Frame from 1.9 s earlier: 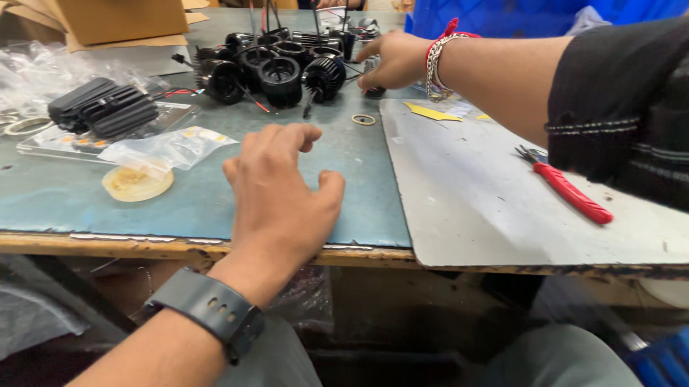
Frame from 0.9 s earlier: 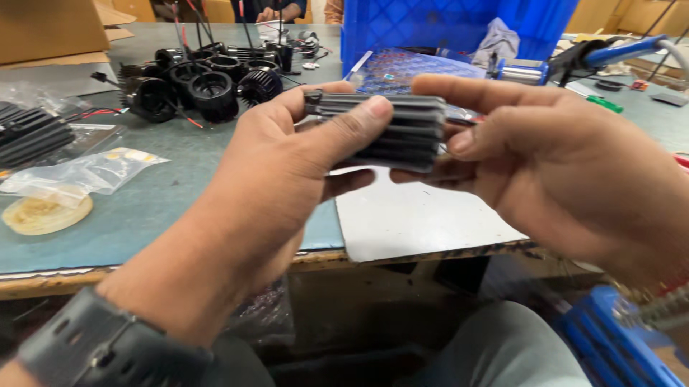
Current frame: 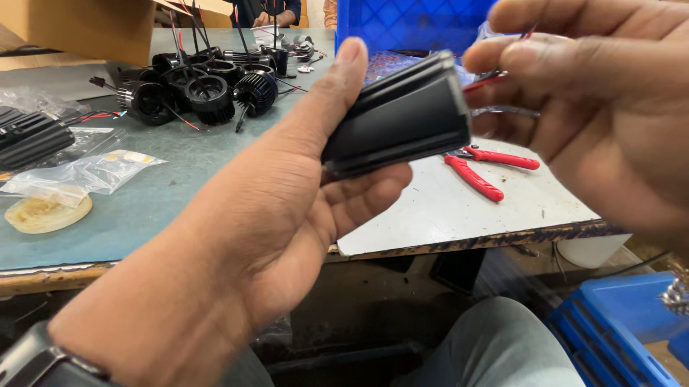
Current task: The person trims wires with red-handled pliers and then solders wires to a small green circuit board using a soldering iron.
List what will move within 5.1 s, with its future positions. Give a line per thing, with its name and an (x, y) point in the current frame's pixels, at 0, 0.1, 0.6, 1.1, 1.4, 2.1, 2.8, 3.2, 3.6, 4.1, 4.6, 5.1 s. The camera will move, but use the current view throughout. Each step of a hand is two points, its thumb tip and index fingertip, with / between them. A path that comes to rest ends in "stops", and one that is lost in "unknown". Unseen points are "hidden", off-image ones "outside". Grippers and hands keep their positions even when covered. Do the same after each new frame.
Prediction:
black finned lamp housing with wires: (396, 116) (382, 128) (326, 159) (303, 158) (324, 125) (318, 114) (306, 189) (289, 184) (272, 178) (274, 168) (265, 170) (252, 175)
left hand: (346, 52)/(389, 105) (335, 69)/(369, 123) (314, 123)/(328, 143) (274, 128)/(296, 149) (311, 84)/(283, 74) (294, 74)/(292, 66) (301, 158)/(301, 146) (350, 187)/(353, 182) (346, 173)/(347, 172) (344, 174)/(346, 161) (340, 174)/(344, 161) (335, 177)/(334, 172)
right hand: (531, 50)/(503, 25) (505, 90)/(484, 40) (425, 113)/(411, 114) (387, 128)/(378, 135) (384, 154)/(382, 154) (411, 119)/(401, 131) (370, 173)/(374, 182) (368, 159)/(379, 182) (402, 81)/(408, 82) (383, 68)/(402, 63) (366, 48)/(393, 44) (372, 192)/(384, 192)

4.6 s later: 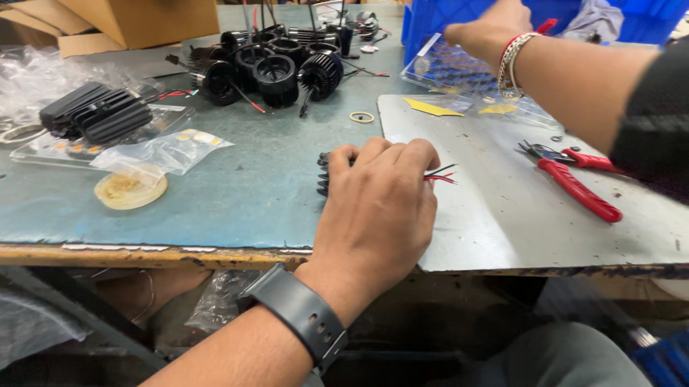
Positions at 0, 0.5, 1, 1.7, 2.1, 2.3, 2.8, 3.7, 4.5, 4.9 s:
black finned lamp housing with wires: (340, 172) (327, 177) (394, 188) (332, 171) (331, 174) (332, 175) (332, 175) (331, 172) (327, 178) (325, 182)
small green and white circuit board: hidden (456, 204) (459, 227) stops
left hand: (425, 186)/(430, 172) (416, 187)/(415, 182) (415, 196)/(417, 190) (430, 182)/(423, 186) (434, 180)/(422, 186) (433, 182)/(425, 183) (427, 165)/(420, 168) (429, 206)/(412, 215) (422, 204)/(418, 212) (429, 201)/(424, 202)
right hand: (448, 37)/(479, 33) (456, 209)/(468, 209) (458, 210)/(464, 197) (446, 203)/(442, 185) (449, 204)/(440, 188) (446, 201)/(437, 190) (443, 207)/(440, 195) (445, 214)/(446, 198) (444, 214)/(454, 228) (439, 207)/(454, 216)

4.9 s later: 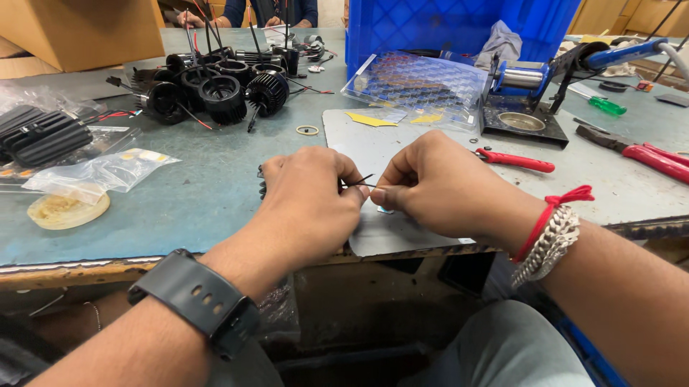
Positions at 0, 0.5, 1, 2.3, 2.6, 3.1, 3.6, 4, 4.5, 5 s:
black finned lamp housing with wires: (265, 181) (264, 180) (267, 181) (270, 174) (270, 176) (265, 178) (271, 180) (276, 188) stops
left hand: (361, 191)/(359, 193) (359, 188)/(356, 196) (358, 184)/(357, 190) (359, 189)/(352, 182) (363, 190)/(354, 185) (354, 203)/(352, 193) (357, 202)/(351, 203) (354, 212)/(356, 201) stops
right hand: (369, 195)/(385, 203) (375, 195)/(386, 204) (388, 188)/(383, 178) (396, 200)/(393, 192) (391, 204)/(384, 199) (398, 207)/(385, 198) (391, 213)/(379, 202) (393, 214)/(381, 208) (394, 214)/(380, 209) (403, 192)/(398, 179)

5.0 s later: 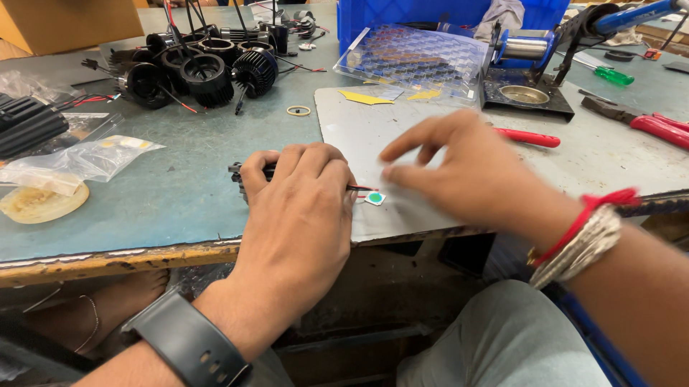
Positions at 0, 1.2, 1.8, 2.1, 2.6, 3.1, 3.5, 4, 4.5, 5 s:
black finned lamp housing with wires: (261, 176) (278, 137) (286, 140) (278, 132) (271, 130) (270, 131) (269, 131) (267, 136) (268, 154) (266, 178)
red-handled cutting pliers: (517, 138) (453, 90) (460, 99) (464, 92) (467, 92) (469, 96) (471, 94) (490, 53) (478, 72) (467, 100)
left hand: (345, 198)/(344, 186) (313, 28)/(307, 47) (316, 29)/(341, 63) (285, 11)/(314, 41) (295, 5)/(331, 47) (304, 11)/(331, 52) (289, 12)/(324, 48) (299, 1)/(318, 37) (302, 14)/(321, 58) (331, 37)/(332, 76)
right hand: (395, 174)/(390, 161) (532, 102)/(405, 90) (561, 114)/(404, 120) (567, 103)/(411, 116) (569, 103)/(415, 124) (557, 118)/(418, 118) (552, 117)/(426, 116) (578, 48)/(423, 81) (560, 85)/(423, 95) (556, 117)/(417, 119)

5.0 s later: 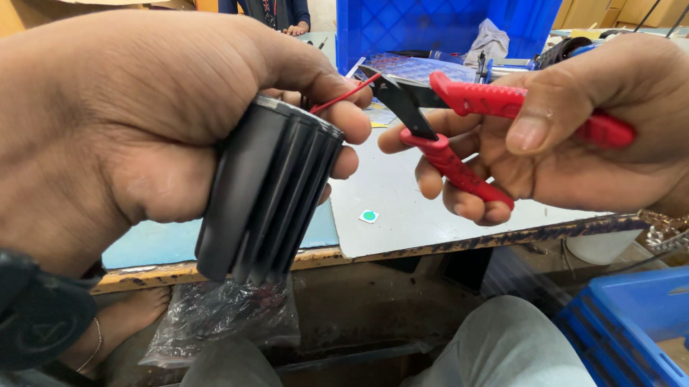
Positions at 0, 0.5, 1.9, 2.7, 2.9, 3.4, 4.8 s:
black finned lamp housing with wires: (268, 192) (266, 194) (268, 227) (264, 242) (264, 242) (264, 240) (267, 245)
red-handled cutting pliers: (452, 120) (455, 125) (467, 160) (466, 176) (466, 176) (469, 176) (474, 182)
left hand: (327, 67)/(329, 100) (329, 69)/(327, 102) (347, 111)/(356, 137) (346, 129)/(355, 160) (345, 126)/(355, 156) (348, 125)/(356, 152) (351, 134)/(360, 165)
right hand: (525, 136)/(408, 138) (530, 145)/(417, 146) (541, 178)/(416, 188) (548, 202)/(413, 203) (533, 206)/(423, 202) (556, 181)/(411, 209) (535, 195)/(422, 213)

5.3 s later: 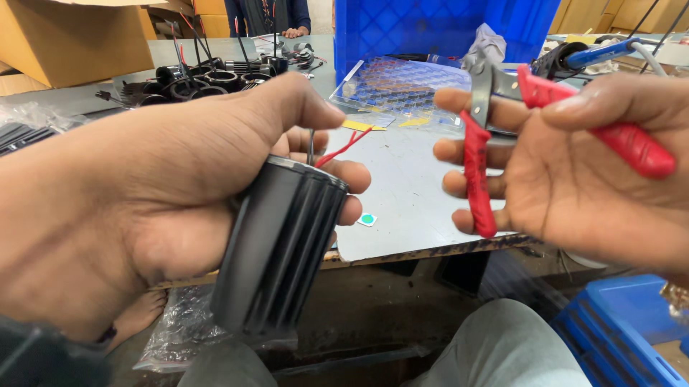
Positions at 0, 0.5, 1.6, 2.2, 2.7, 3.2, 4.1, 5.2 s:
black finned lamp housing with wires: (279, 246) (282, 237) (297, 260) (296, 262) (297, 264) (296, 264) (289, 257) (288, 269)
red-handled cutting pliers: (508, 118) (482, 158) (459, 188) (457, 191) (458, 195) (459, 195) (478, 171) (466, 197)
left hand: (335, 121)/(330, 152) (328, 123)/(339, 160) (354, 151)/(377, 190) (349, 162)/(370, 202) (364, 159)/(386, 195) (370, 152)/(394, 196) (381, 138)/(378, 179) (379, 152)/(384, 179)
right hand: (562, 110)/(438, 109) (541, 185)/(423, 153) (510, 203)/(401, 199) (508, 207)/(406, 203) (495, 218)/(402, 203) (493, 222)/(402, 205) (535, 201)/(424, 167) (518, 225)/(411, 196)

